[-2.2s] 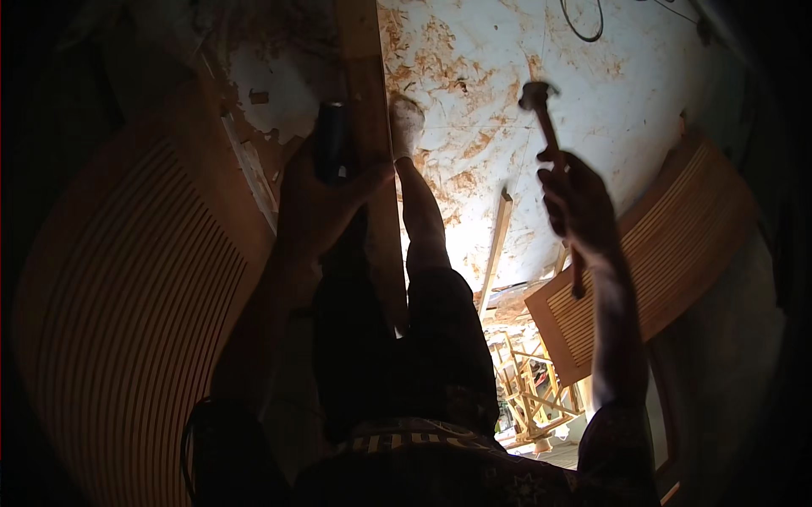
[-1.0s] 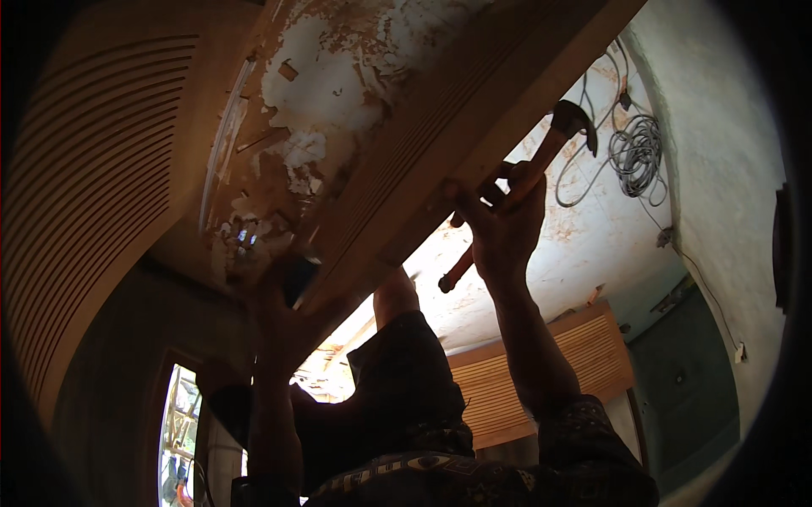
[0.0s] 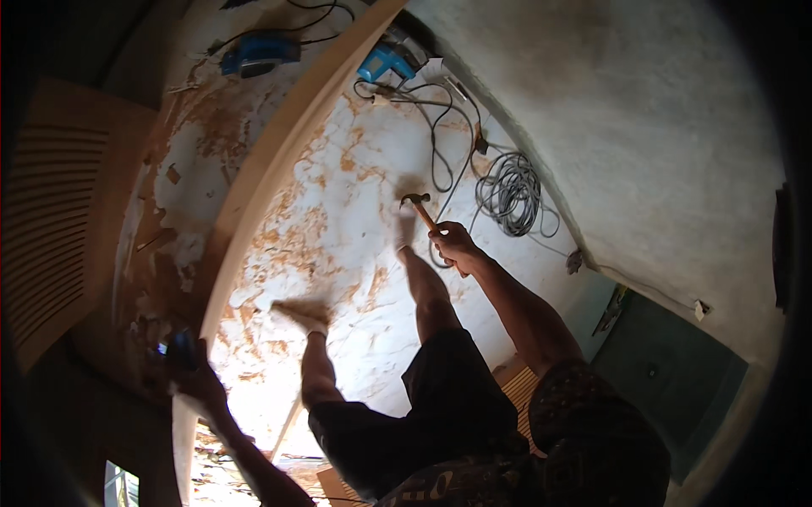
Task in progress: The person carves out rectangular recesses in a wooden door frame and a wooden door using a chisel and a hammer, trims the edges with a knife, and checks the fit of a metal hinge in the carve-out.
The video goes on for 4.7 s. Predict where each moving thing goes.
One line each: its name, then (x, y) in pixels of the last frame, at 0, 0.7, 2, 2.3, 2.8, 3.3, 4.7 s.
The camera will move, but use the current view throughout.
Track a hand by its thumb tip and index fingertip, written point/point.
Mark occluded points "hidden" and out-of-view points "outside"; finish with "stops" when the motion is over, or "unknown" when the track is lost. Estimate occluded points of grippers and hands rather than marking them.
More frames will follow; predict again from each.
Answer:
claw hammer with wooden handle: (429, 222) (457, 89) (431, 122) stops
chisel with blue handle: (175, 347) hidden (288, 319) (453, 219) (364, 148) (236, 199) (244, 190)
left hand: (197, 340)/(176, 336) (178, 408)/(155, 406) (246, 336)/(179, 320) (197, 307)/(170, 313) (213, 291)/(209, 348) (219, 287)/(220, 315) (250, 199)/(242, 153)
right hand: (430, 233)/(429, 236) (452, 103)/(458, 94) (302, 301)/(288, 284) (493, 223)/(487, 224) (404, 159)/(383, 138) (268, 180)/(227, 197) (252, 160)/(234, 186)

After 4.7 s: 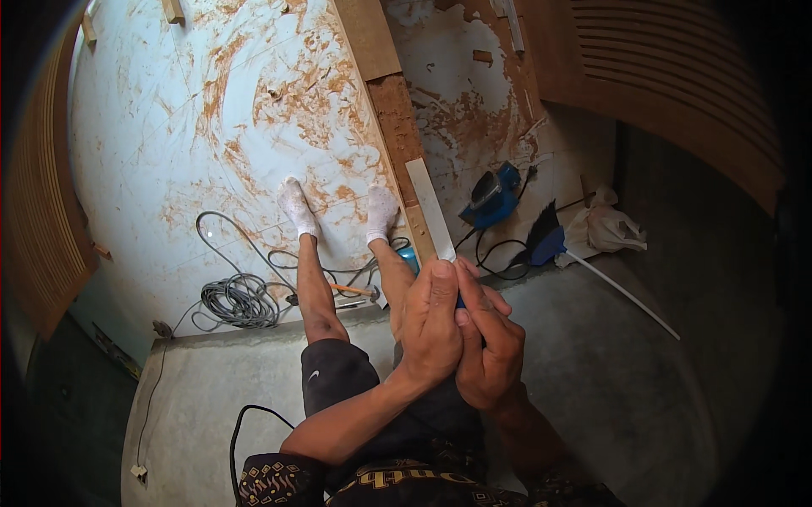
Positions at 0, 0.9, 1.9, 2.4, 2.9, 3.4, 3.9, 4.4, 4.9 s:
chisel with blue handle: (447, 257) (450, 258) (449, 254) (447, 258) (447, 260) (444, 236) (445, 236) (442, 221) (440, 208)
left hand: (437, 265)/(470, 275) (444, 270)/(470, 281) (443, 263)/(476, 281) (439, 259)/(470, 276) (442, 258)/(469, 272) (438, 240)/(465, 259) (435, 239)/(468, 266) (433, 230)/(466, 259) (429, 228)/(455, 253)
right hand: (463, 313)/(460, 266) (464, 311)/(462, 268) (467, 312)/(464, 267) (465, 311)/(462, 265) (464, 315)/(462, 270) (460, 293)/(457, 244) (461, 292)/(460, 244) (460, 290)/(460, 237) (459, 276)/(455, 220)

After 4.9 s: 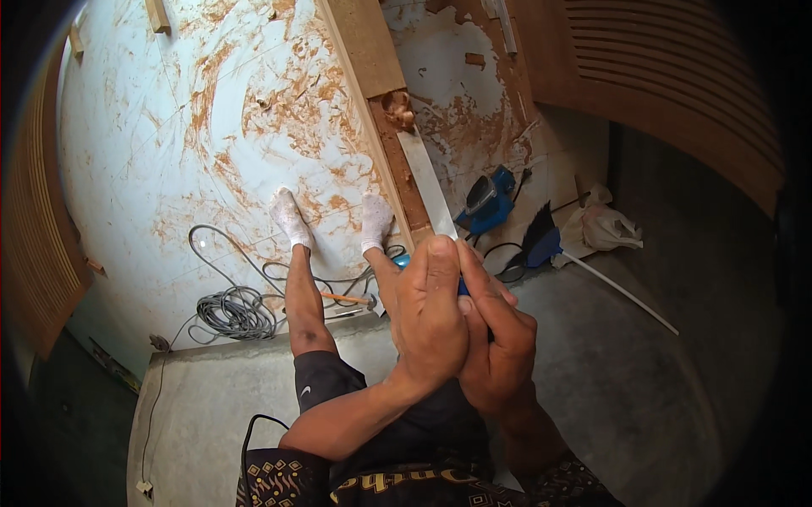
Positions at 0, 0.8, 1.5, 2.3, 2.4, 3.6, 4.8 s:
chisel with blue handle: (445, 232) (444, 225) (502, 243) (450, 257) (450, 257) (446, 233) (440, 210)
left hand: (435, 254)/(460, 275) (435, 231)/(459, 251) (445, 232)/(450, 243) (451, 274)/(481, 281) (450, 271)/(478, 278) (443, 243)/(470, 266) (434, 212)/(475, 246)
right hand: (467, 303)/(462, 245) (464, 289)/(461, 229) (525, 283)/(507, 222) (474, 326)/(469, 276) (474, 323)/(470, 273) (479, 305)/(470, 253) (470, 290)/(464, 236)

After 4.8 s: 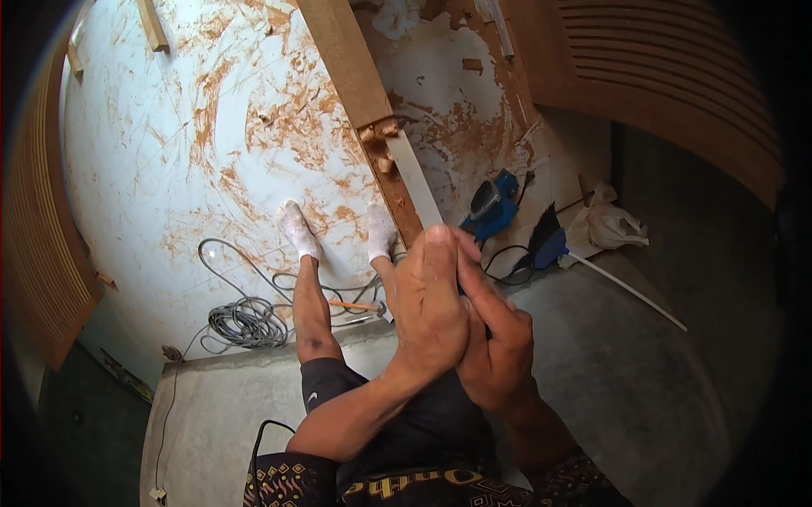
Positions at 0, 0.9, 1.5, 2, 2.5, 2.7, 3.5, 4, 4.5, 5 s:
chisel with blue handle: (435, 226) (497, 244) (442, 291) (439, 289) (441, 295) (438, 296) (432, 281) (439, 299) (438, 290) (438, 290)
left hand: (429, 228)/(470, 257) (410, 210)/(391, 187) (401, 289)/(409, 278) (431, 297)/(468, 302) (431, 289)/(465, 300) (433, 303)/(467, 314) (425, 284)/(463, 297) (434, 306)/(466, 318) (427, 282)/(456, 291) (433, 289)/(466, 300)
right hand: (465, 300)/(458, 249) (512, 297)/(498, 248) (460, 339)/(456, 295) (457, 344)/(453, 299) (456, 343)/(454, 298) (457, 350)/(455, 306) (450, 335)/(447, 289) (456, 351)/(454, 308) (457, 339)/(454, 296) (457, 348)/(455, 303)

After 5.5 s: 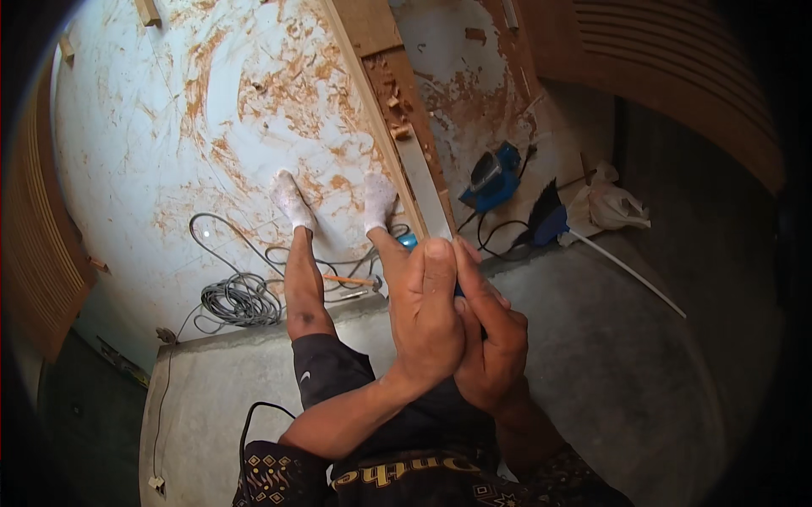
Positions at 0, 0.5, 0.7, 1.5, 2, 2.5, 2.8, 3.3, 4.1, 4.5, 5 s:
chisel with blue handle: (439, 234) (436, 230) (444, 243) (446, 242) (434, 219) (425, 174) (423, 166) (474, 239) (448, 257) (438, 225) (441, 212)
left hand: (431, 247)/(467, 263) (426, 230)/(477, 259) (432, 243)/(474, 266) (433, 234)/(461, 252) (425, 212)/(467, 237) (424, 209)/(461, 233) (429, 174)/(466, 205) (170, 95)/(170, 98) (440, 274)/(478, 285) (430, 239)/(477, 273) (430, 228)/(472, 268)
right hand: (459, 304)/(457, 248) (461, 296)/(458, 240) (466, 305)/(462, 249) (463, 298)/(462, 240) (457, 285)/(455, 226) (453, 260)/(449, 199) (466, 254)/(467, 182) (481, 304)/(480, 249) (467, 313)/(461, 265) (459, 291)/(454, 239) (457, 283)/(453, 227)

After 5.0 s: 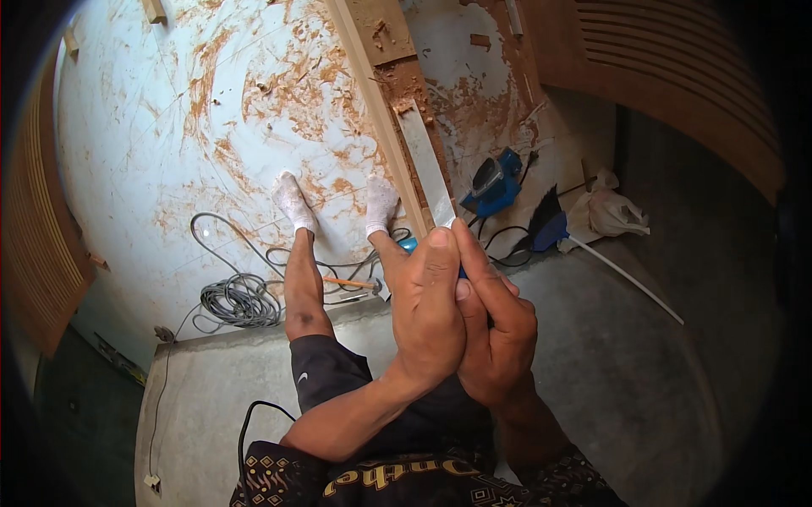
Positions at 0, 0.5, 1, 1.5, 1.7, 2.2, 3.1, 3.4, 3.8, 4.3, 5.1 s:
chisel with blue handle: (444, 218) (428, 192) (442, 220) (438, 214) (440, 202) (434, 196) (491, 211) (497, 206) (484, 256) (490, 255) (447, 219)
left hand: (433, 234)/(474, 274) (433, 225)/(451, 248) (436, 235)/(483, 264) (434, 231)/(486, 264) (432, 215)/(483, 246) (430, 215)/(471, 244) (388, 76)/(349, 40) (227, 73)/(201, 66) (362, 30)/outside (345, 236)/(346, 246) (444, 245)/(461, 257)
right hand: (459, 289)/(455, 233) (458, 267)/(450, 210) (461, 281)/(455, 226) (464, 282)/(459, 218) (463, 275)/(458, 213) (459, 269)/(452, 207) (499, 272)/(507, 217) (501, 270)/(503, 220) (494, 312)/(493, 266) (494, 316)/(495, 265) (470, 286)/(464, 229)

